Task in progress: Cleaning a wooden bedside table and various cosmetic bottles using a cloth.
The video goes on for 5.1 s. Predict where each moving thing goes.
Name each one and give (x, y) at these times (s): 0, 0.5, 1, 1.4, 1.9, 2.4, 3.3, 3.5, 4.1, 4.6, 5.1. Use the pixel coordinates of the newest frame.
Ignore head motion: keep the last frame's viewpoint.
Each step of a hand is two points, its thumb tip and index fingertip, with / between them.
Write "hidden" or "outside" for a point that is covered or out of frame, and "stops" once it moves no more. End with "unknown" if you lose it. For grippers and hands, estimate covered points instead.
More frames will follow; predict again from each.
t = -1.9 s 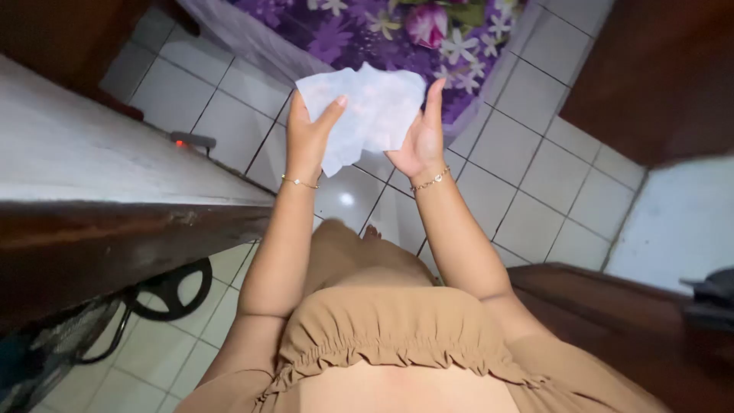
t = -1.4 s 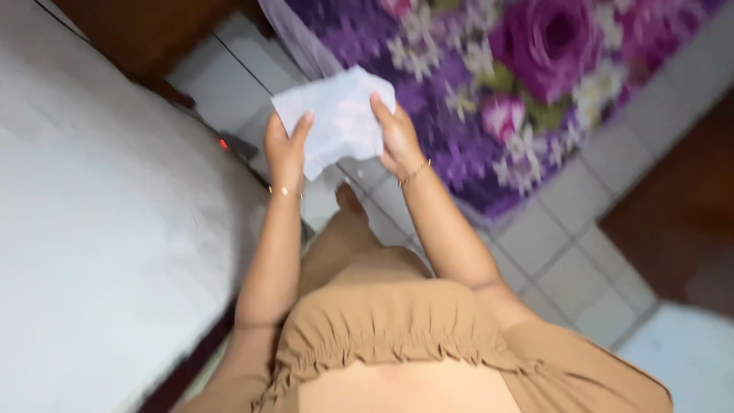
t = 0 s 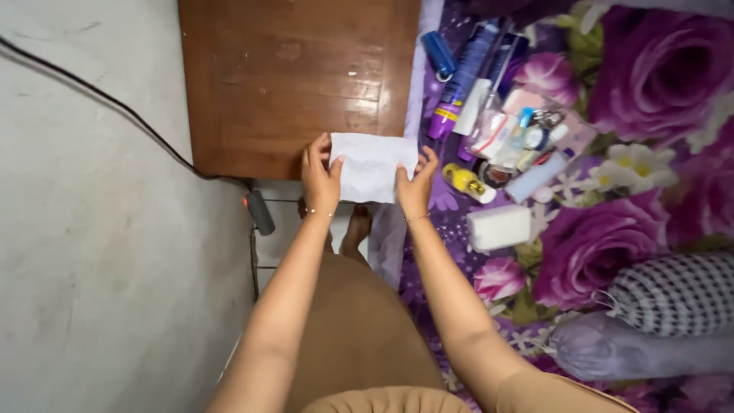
white wet wipe: (372, 165) (387, 134) (386, 129) (393, 122) (403, 97) (338, 70) (369, 62) (369, 62) (340, 66) (351, 90) (342, 95)
left hand: (341, 155)/(327, 136) (304, 162)/(295, 150) (307, 135)/(306, 124) (300, 125)/(302, 113) (265, 111)/(245, 96) (266, 112)/(246, 95) (265, 110)/(247, 92) (265, 111)/(246, 93) (336, 80)/(329, 70) (334, 102)/(330, 100) (335, 121)/(332, 113)
right hand: (400, 165)/(424, 147) (371, 136)/(407, 130) (370, 136)/(406, 122) (391, 134)/(392, 124) (372, 91)/(409, 84) (329, 82)/(339, 62) (381, 62)/(382, 54) (384, 66)/(384, 63) (343, 71)/(344, 59) (357, 90)/(369, 77) (360, 90)/(360, 86)

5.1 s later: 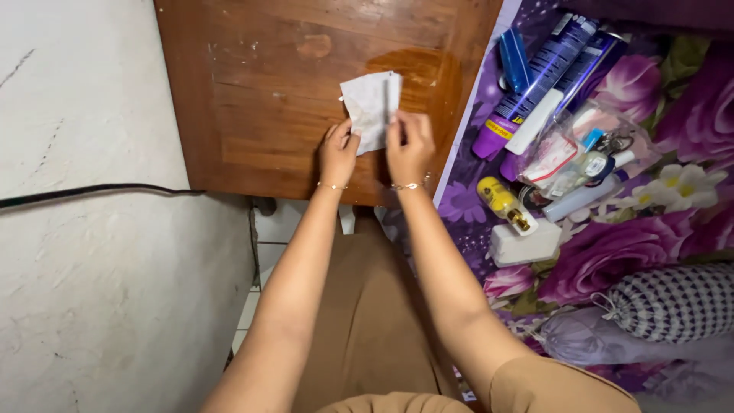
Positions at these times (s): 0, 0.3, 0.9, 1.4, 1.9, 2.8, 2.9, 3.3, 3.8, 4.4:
white wet wipe: (372, 107) (366, 106) (387, 105) (387, 123) (386, 129) (415, 102) (433, 86) (442, 98) (441, 93) hidden
left hand: (358, 131)/(354, 119) (344, 122)/(351, 114) (358, 113)/(345, 106) (369, 129)/(363, 112) (373, 131)/(355, 91) (278, 132)/(256, 122) (255, 129)/(229, 120) stops
right hand: (400, 116)/(401, 110) (384, 129)/(374, 111) (392, 122)/(395, 118) (405, 120)/(411, 114) (405, 129)/(427, 98) (368, 113)/(414, 90) (388, 86)/(438, 65) (401, 110)/(442, 84) (399, 104)/(443, 77) outside

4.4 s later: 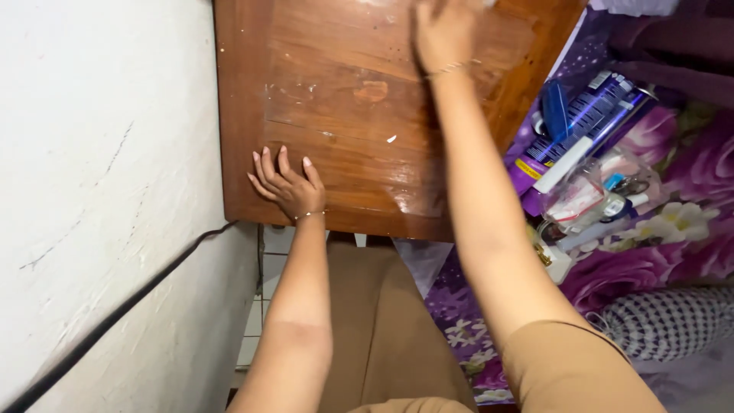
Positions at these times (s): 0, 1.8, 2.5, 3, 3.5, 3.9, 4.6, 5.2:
white wet wipe: hidden hidden hidden hidden hidden (478, 53) (491, 78) (357, 44)
right hand: outside (288, 0)/outside (300, 22)/(332, 8) unknown

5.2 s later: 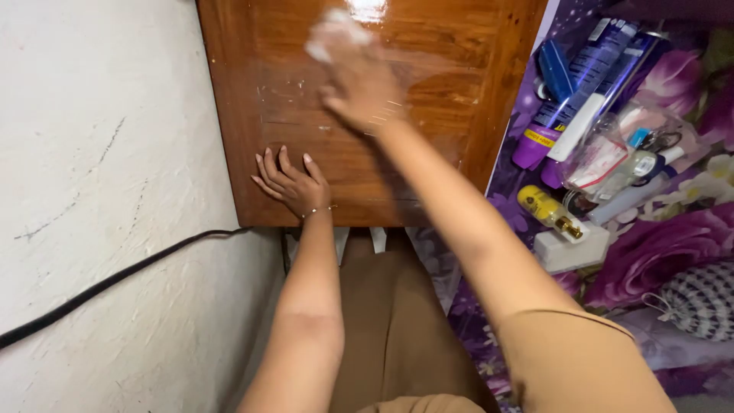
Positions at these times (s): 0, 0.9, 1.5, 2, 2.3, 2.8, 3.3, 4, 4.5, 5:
white wet wipe: (337, 37) (361, 52) (376, 62) (230, 65) (361, 71) (351, 97) (252, 76) (332, 117) (235, 112) (226, 98)
left hand: (304, 156)/(281, 150) (303, 153)/(280, 145) (297, 167)/(272, 162) (282, 194)/(243, 186) (305, 213)/(235, 200) (309, 220)/(243, 210) (306, 229)/(259, 223) (282, 225)/(260, 225) (274, 217)/(267, 225) (252, 206)/(248, 206)
right hand: (329, 94)/(330, 43) (495, 1)/(502, 14) (342, 109)/(364, 56) (232, 125)/(212, 67) (351, 123)/(353, 70) (314, 137)/(340, 95) (239, 139)/(238, 82) (332, 122)/(329, 111) (235, 103)/(223, 100) (223, 85)/(219, 79)

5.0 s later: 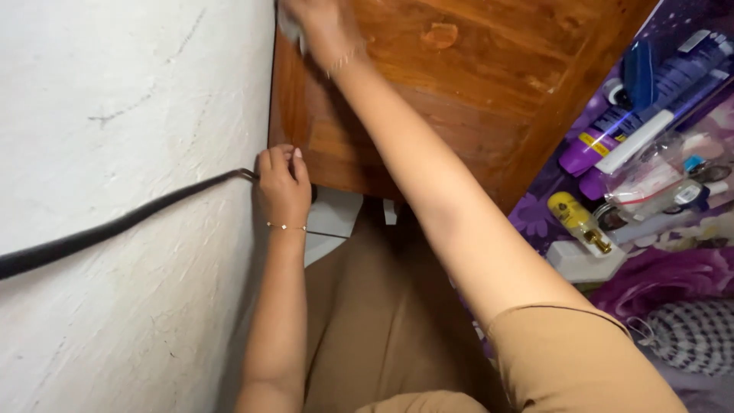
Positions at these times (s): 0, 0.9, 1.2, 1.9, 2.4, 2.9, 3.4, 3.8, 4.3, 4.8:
white wet wipe: (290, 25) (307, 109) (302, 131) (429, 92) (364, 68) (465, 115) (445, 108) (459, 86) (515, 148) (308, 111)
left hand: (298, 152)/(293, 151) (286, 174)/(277, 171) (289, 173)/(279, 170) (318, 164)/(297, 166) (328, 172)/(300, 168) (325, 175)/(298, 171) (318, 173)/(292, 169) (317, 175)/(291, 170) (313, 170)/(287, 165) (302, 174)/(292, 166)
right hand: (292, 8)/(287, 1) (315, 109)/(309, 102) (314, 140)/(304, 129) (445, 90)/(446, 90) (371, 79)/(369, 68) (480, 112)/(470, 110) (457, 114)/(450, 116) (469, 89)/(472, 84) (525, 153)/(520, 150) (312, 129)/(310, 111)

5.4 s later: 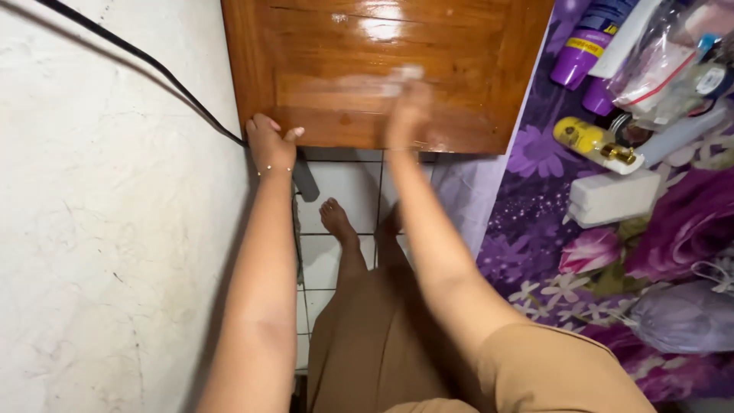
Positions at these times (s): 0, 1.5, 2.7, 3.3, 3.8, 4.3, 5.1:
white wet wipe: (404, 79) (496, 122) (384, 107) (486, 136) (277, 133) (508, 145) (364, 145)
left hand: (300, 129)/(271, 126) (301, 128)/(272, 125) (264, 138)/(269, 147) (267, 144)/(270, 151) (263, 143)/(266, 152) (265, 140)/(268, 149) (261, 141)/(261, 150)
right hand: (409, 86)/(406, 81) (488, 127)/(493, 113) (385, 110)/(391, 108) (491, 139)/(490, 133) (280, 146)/(274, 139) (504, 161)/(499, 150) (369, 162)/(360, 153)

